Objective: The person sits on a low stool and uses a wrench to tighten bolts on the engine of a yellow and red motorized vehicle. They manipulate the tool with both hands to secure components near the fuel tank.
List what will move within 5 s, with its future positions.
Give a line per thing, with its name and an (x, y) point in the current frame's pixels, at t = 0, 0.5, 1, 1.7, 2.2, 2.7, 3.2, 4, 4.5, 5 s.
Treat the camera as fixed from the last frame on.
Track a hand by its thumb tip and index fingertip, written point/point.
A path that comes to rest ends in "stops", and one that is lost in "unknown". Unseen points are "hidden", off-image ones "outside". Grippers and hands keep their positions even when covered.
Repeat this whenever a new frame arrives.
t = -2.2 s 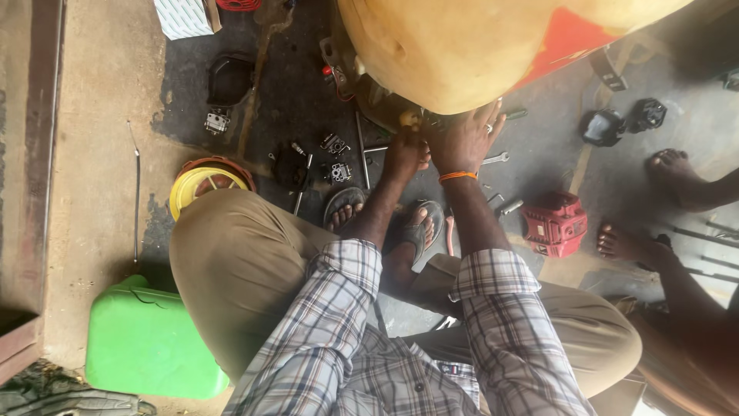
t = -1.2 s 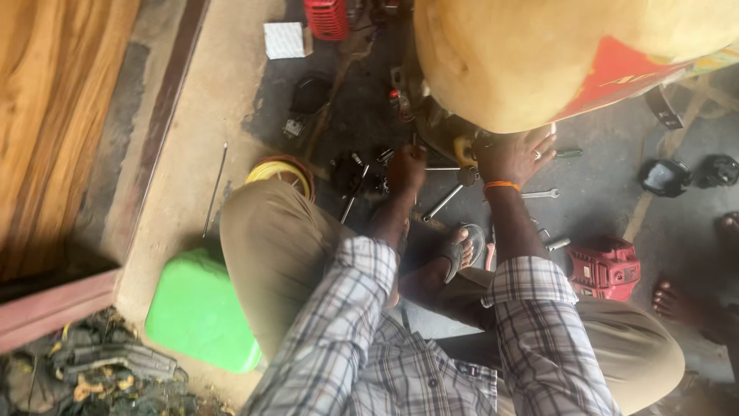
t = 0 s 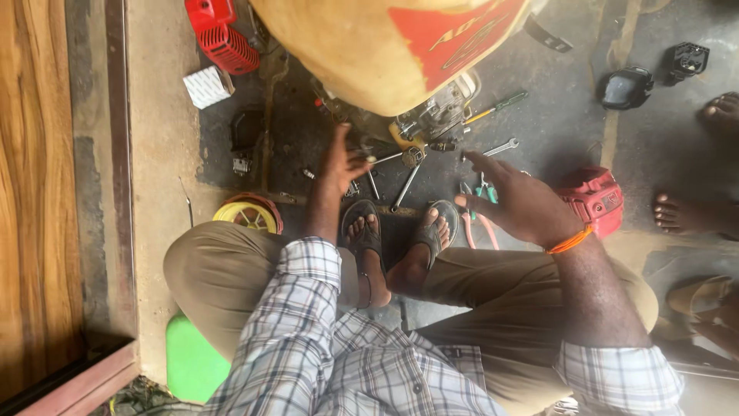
black plastic air filter housing: (357, 143) (381, 132) (382, 136) (386, 134) (385, 140) (392, 136) (410, 136) (412, 139) (422, 113) (424, 110)
left hand: (342, 126)/(354, 138) (362, 111)/(388, 129) (364, 111)/(387, 130) (372, 118)/(387, 126) (378, 119)/(385, 121) (382, 118)/(389, 120) (388, 126)/(395, 121) (390, 119)/(397, 117) (393, 117)/(396, 122) (404, 108)/(403, 110)
right hand: (462, 201)/(472, 151) (479, 196)/(494, 153) (480, 193)/(498, 149) (481, 196)/(496, 150) (478, 197)/(493, 152) (464, 172)/(466, 154) (427, 132)/(424, 135) (416, 131)/(415, 136) (414, 129)/(440, 101) (391, 125)/(415, 78)

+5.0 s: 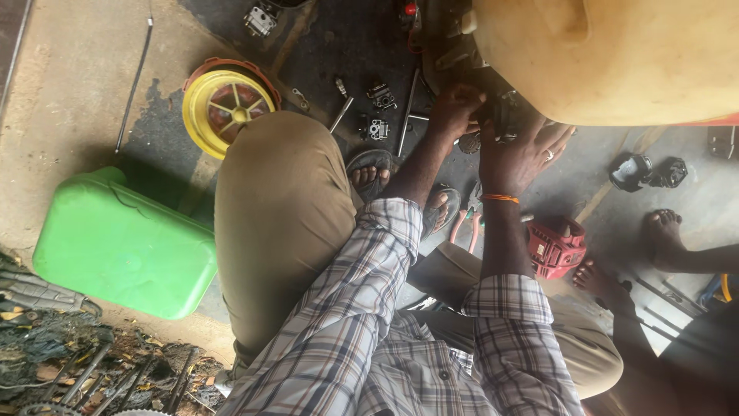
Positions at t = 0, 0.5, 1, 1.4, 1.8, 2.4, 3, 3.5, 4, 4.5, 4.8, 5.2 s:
black plastic air filter housing: (499, 112) (501, 113) (503, 116) (503, 124) (448, 184) (441, 199) stops
left hand: (484, 97)/(477, 95) (490, 97)/(483, 99) (493, 83)/(469, 85) (503, 96)/(493, 94) (450, 130)/(442, 136) (488, 109)/(484, 111) (485, 108)/(481, 108) (493, 107)/(489, 109) (487, 108)/(480, 110) (483, 107)/(475, 106) (485, 112)/(473, 113) (489, 127)/(479, 128)
right hand: (486, 119)/(554, 95) (493, 114)/(524, 113) (499, 138)/(567, 110) (515, 177)/(559, 159) (475, 189)/(491, 159) (432, 216)/(440, 200) (433, 210)/(446, 205) stops

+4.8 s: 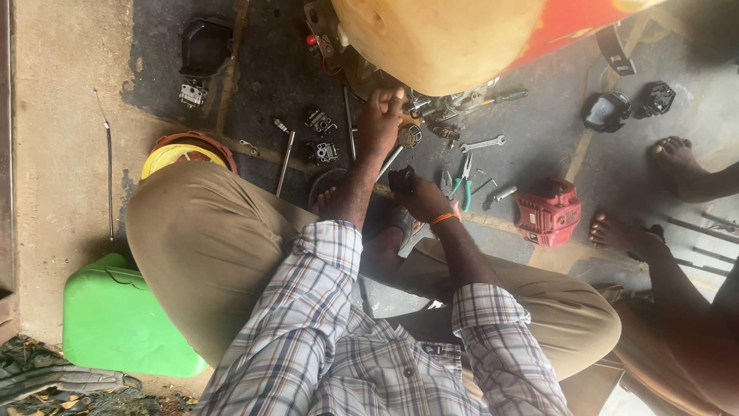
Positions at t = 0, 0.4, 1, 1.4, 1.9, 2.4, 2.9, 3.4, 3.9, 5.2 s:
black plastic air filter housing: (402, 180) (401, 181) (401, 180) (399, 181) (424, 156) (455, 177) (429, 158) (393, 153) (389, 130) (387, 132)
left hand: (404, 94)/(399, 99) (412, 106)/(406, 110) (394, 90)/(391, 96) (394, 94)/(390, 99) (400, 118)/(399, 128) (444, 182)/(444, 159) (404, 144)/(396, 136) (375, 116)/(390, 140) (370, 95)/(395, 122) (374, 102)/(391, 122)
right hand: (395, 195)/(408, 186) (395, 195)/(408, 187) (394, 195)/(406, 187) (393, 195)/(405, 188) (426, 171)/(414, 145) (456, 198)/(454, 159) (444, 183)/(449, 158) (390, 173)/(408, 148) (398, 171)/(407, 155) (391, 173)/(403, 156)

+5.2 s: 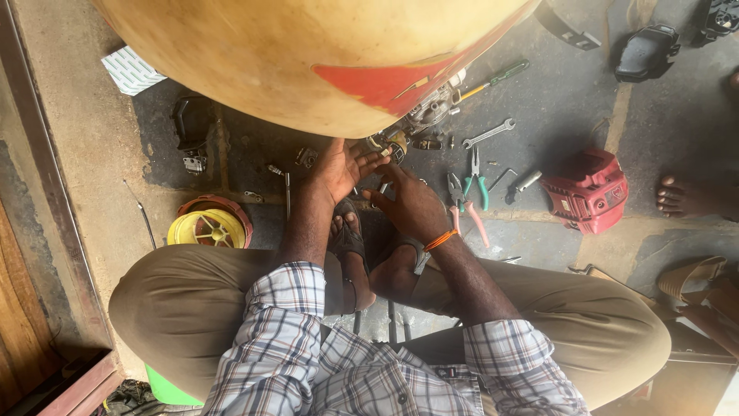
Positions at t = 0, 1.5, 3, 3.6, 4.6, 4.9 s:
black plastic air filter housing: (368, 146) (364, 153) (387, 142) (391, 145) (392, 130) (395, 136)
left hand: (344, 121)/(373, 132) (355, 131)/(368, 133) (366, 117)/(372, 113) (369, 118)/(369, 114) (377, 115)/(384, 108) (382, 117)/(389, 109)
right hand: (363, 197)/(380, 172) (361, 201)/(377, 175) (412, 134)/(407, 134) (406, 135)/(410, 141) (419, 126)/(455, 95) (406, 133)/(439, 93)

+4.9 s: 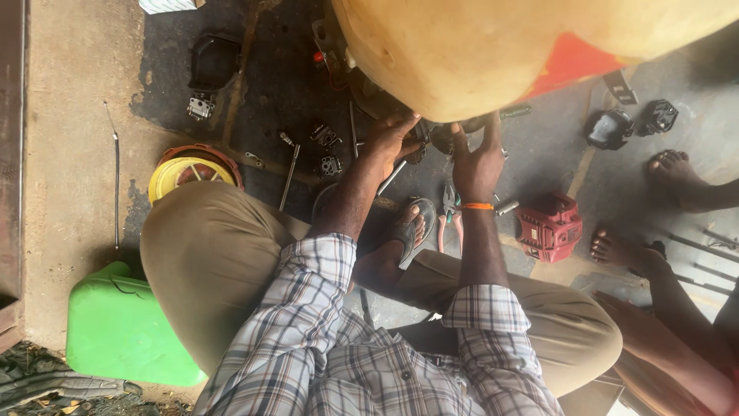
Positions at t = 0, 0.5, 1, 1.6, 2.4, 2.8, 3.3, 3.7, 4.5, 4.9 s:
black plastic air filter housing: (418, 136) (434, 123) (426, 108) (425, 104) (433, 106) (436, 109) (390, 141) (418, 182) (437, 178) (431, 174)
left hand: (416, 115)/(416, 112) (415, 100)/(409, 104) (412, 105)/(413, 99) (412, 100)/(413, 96) (420, 86)/(422, 91) (421, 86)/(419, 92) (380, 113)/(392, 117) (415, 156)/(428, 166) (394, 123)/(392, 125) (402, 115)/(404, 116)
right hand: (453, 129)/(490, 103) (457, 125)/(494, 100) (427, 112)/(467, 80) (425, 106)/(462, 87) (420, 116)/(456, 89) (423, 126)/(464, 87) (455, 169)/(465, 154) (398, 218)/(429, 151) (406, 209)/(469, 143) (405, 203)/(462, 138)

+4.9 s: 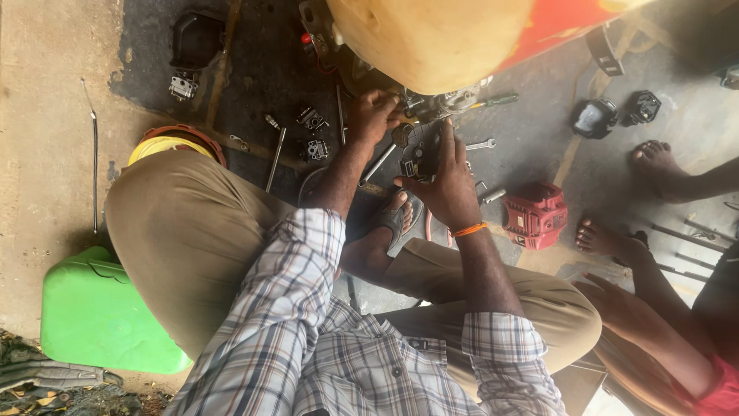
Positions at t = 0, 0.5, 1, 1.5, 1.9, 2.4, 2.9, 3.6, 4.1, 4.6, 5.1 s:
black plastic air filter housing: (424, 154) (417, 154) (416, 154) (416, 156) (417, 156) (417, 157) (417, 157) (415, 160) (414, 160) (415, 157) (403, 155)
left hand: (394, 99)/(395, 100) (396, 91)/(396, 91) (396, 89)/(394, 92) (396, 92)/(396, 93) (384, 89)/(392, 100) (405, 107)/(405, 110) (396, 96)/(400, 113) (405, 106)/(408, 117) (397, 90)/(395, 94) (388, 91)/(387, 91) (400, 128)/(411, 137)
right hand: (397, 184)/(455, 118) (392, 187)/(442, 121) (392, 187)/(441, 122) (390, 188)/(441, 124) (392, 189)/(443, 124) (391, 190)/(441, 127) (392, 191)/(441, 127) (391, 191)/(440, 129) (390, 191)/(436, 127) (391, 189)/(436, 127) (395, 166)/(418, 134)

